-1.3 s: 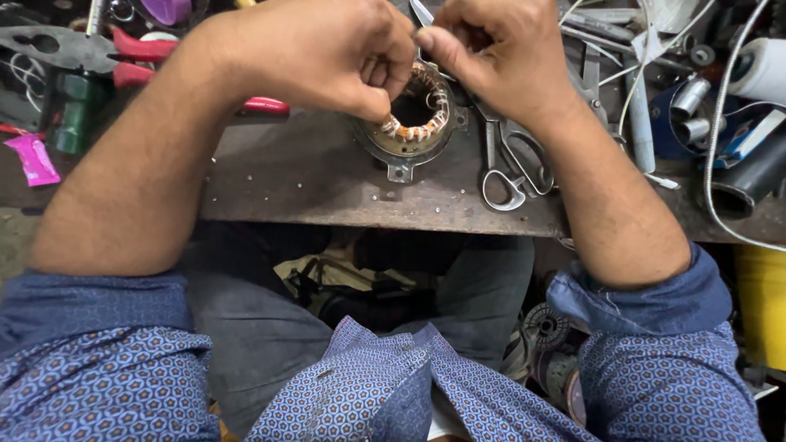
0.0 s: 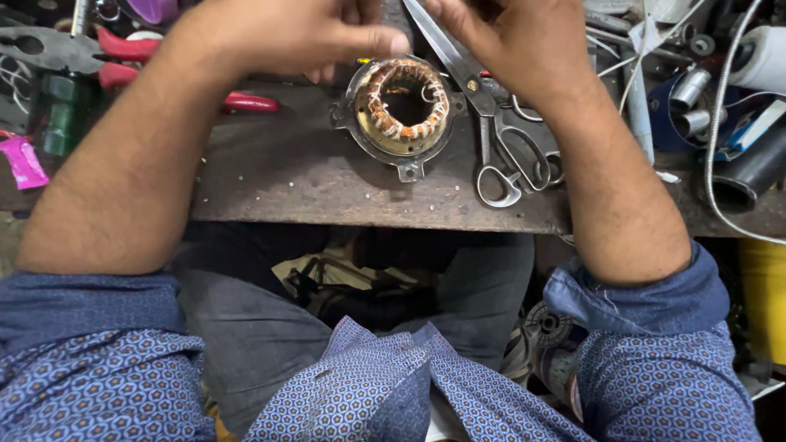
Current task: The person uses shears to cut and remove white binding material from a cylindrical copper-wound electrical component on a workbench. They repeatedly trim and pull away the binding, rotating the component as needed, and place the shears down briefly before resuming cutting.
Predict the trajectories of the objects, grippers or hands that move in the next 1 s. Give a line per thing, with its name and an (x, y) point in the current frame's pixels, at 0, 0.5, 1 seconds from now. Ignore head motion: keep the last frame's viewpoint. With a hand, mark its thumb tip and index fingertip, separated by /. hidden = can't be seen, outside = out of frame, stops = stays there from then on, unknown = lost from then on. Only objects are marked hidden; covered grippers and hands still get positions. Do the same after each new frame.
copper-wound motor stator in metal housing: (400, 110) (368, 58) (370, 53)
left hand: (393, 52)/(354, 60) (384, 32)/(346, 7) outside

